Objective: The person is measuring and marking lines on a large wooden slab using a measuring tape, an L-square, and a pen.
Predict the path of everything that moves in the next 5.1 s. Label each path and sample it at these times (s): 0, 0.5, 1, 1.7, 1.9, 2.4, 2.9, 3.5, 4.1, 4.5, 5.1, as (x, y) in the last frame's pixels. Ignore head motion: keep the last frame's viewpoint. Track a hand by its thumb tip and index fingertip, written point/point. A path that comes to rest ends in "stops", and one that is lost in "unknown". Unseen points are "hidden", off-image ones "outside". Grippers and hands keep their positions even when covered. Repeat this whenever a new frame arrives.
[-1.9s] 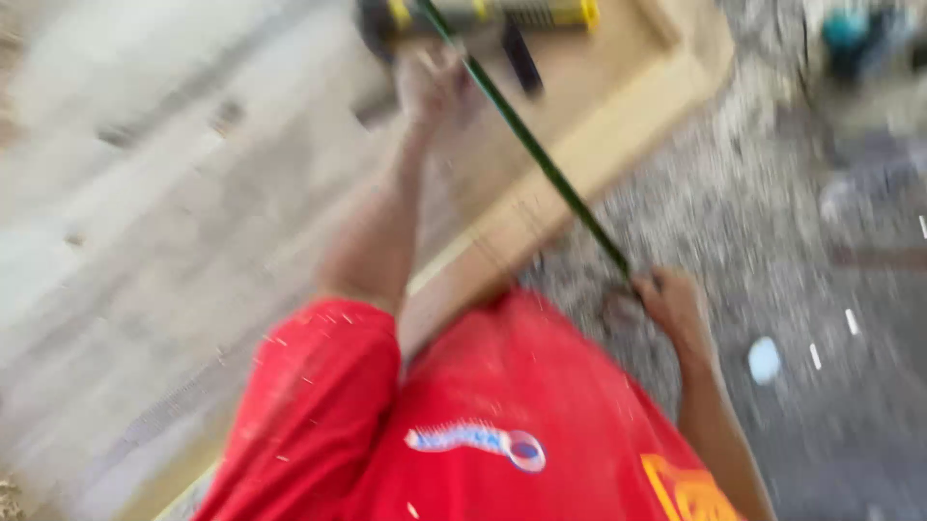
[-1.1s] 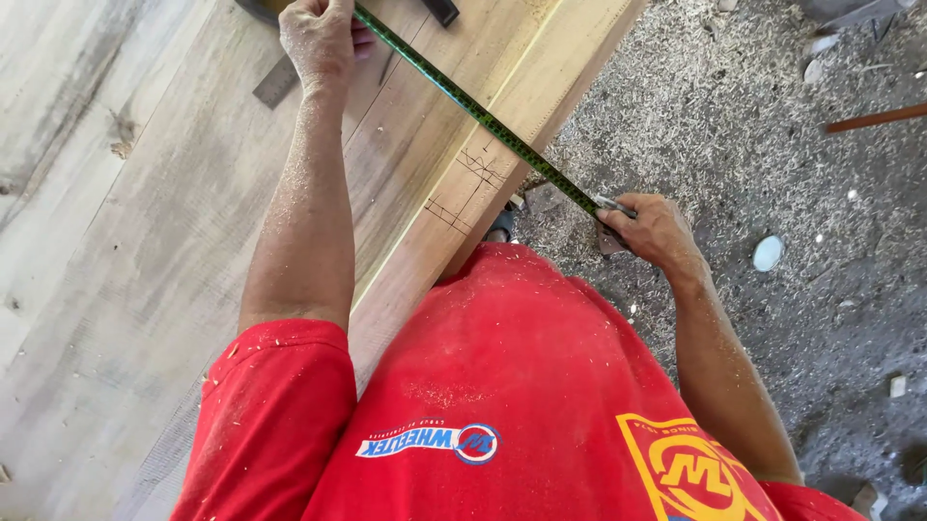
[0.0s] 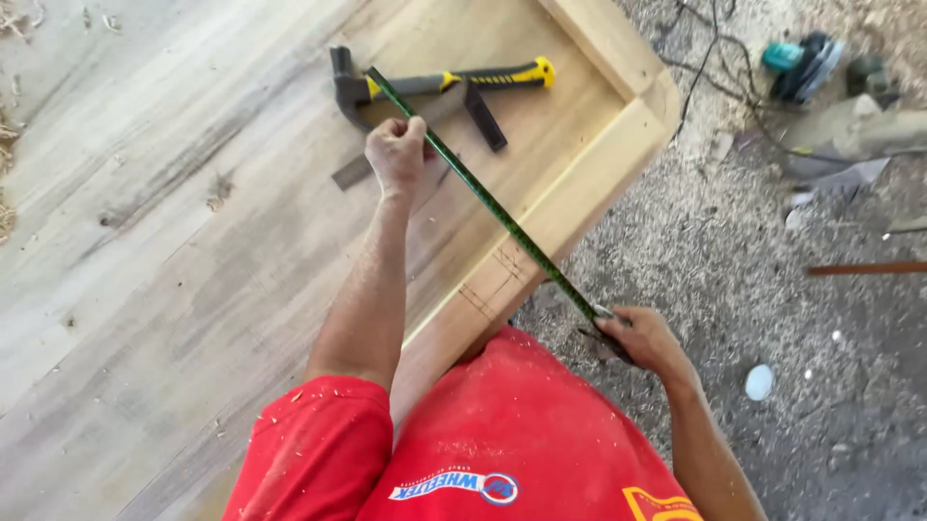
green measuring tape with black case: (507, 220) (593, 106) (589, 96) (577, 100) (566, 90) (563, 86) (559, 84) (548, 73) stops
white and black pen: (608, 314) (699, 209) (695, 195) (686, 198) (676, 192) (674, 186) (658, 171) (632, 150) stops
left hand: (413, 114)/(418, 131) outside/(503, 14) outside/(503, 13) (495, 4)/(495, 28) outside/(486, 9) outside/(474, 1) outside/(477, 4) outside/(482, 2) outside/(484, 4) stops
right hand: (601, 322)/(600, 330) (687, 210)/(697, 219) (686, 197)/(699, 206) (676, 201)/(688, 209) (669, 195)/(679, 206) (667, 190)/(673, 204) (650, 173)/(657, 194) (625, 155)/(629, 166) (621, 157)/(630, 165) stops

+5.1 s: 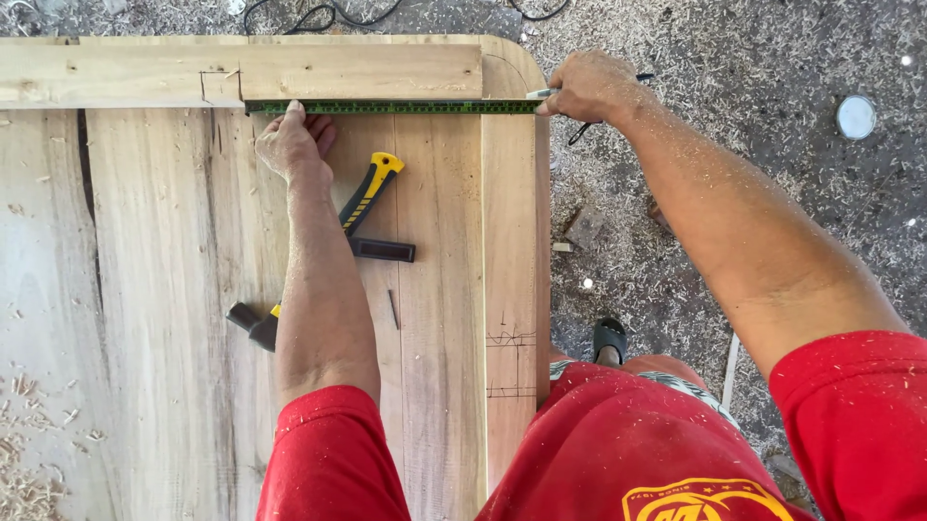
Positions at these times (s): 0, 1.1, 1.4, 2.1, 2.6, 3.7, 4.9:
green measuring tape with black case: (408, 107) (437, 111) (407, 113) (408, 110) (390, 189) (594, 306) (444, 452)
white and black pen: (545, 94) (569, 95) (545, 96) (543, 100) hidden (608, 271) hidden
left hand: (296, 101)/(298, 108) (321, 104)/(327, 113) (299, 108)/(304, 114) (294, 100)/(299, 105) (268, 187)/(278, 201) (568, 288)/(564, 282) (439, 418)/(408, 449)
right hand: (540, 115)/(555, 98) (559, 115)/(573, 98) (541, 116)/(558, 107) (539, 119)/(554, 103) (551, 180)/(568, 174) (599, 293)/(588, 269) (677, 181)/(690, 176)

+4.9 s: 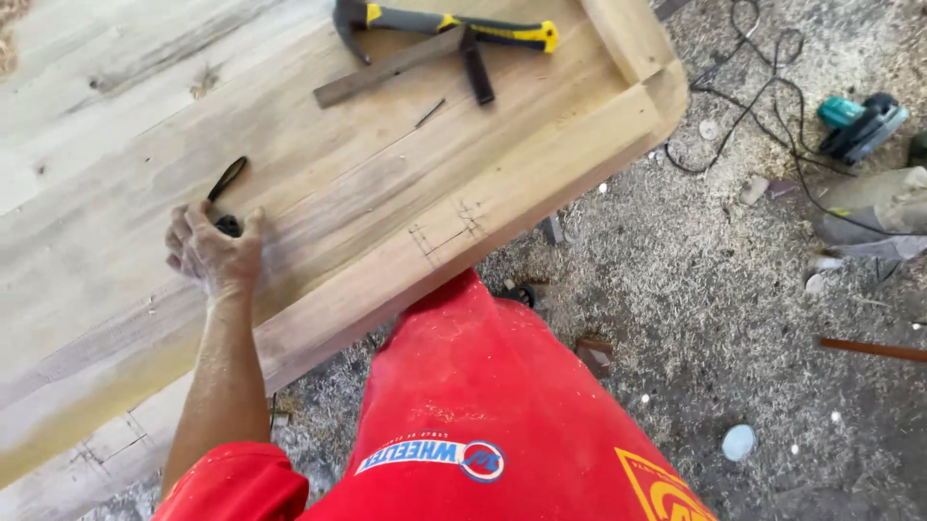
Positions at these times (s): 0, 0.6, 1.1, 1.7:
white and black pen: hidden (623, 236) (534, 184) (579, 185)
long wooden plank with pen marks: (355, 297) (355, 297) (389, 290) (433, 254)
left hand: (254, 221)/(202, 207) (306, 310)/(237, 266) (311, 384)/(276, 331) (315, 358)/(281, 340)
right hand: (582, 309)/(592, 319) (599, 240)/(612, 229) (545, 209)/(517, 138) (579, 167)/(596, 134)

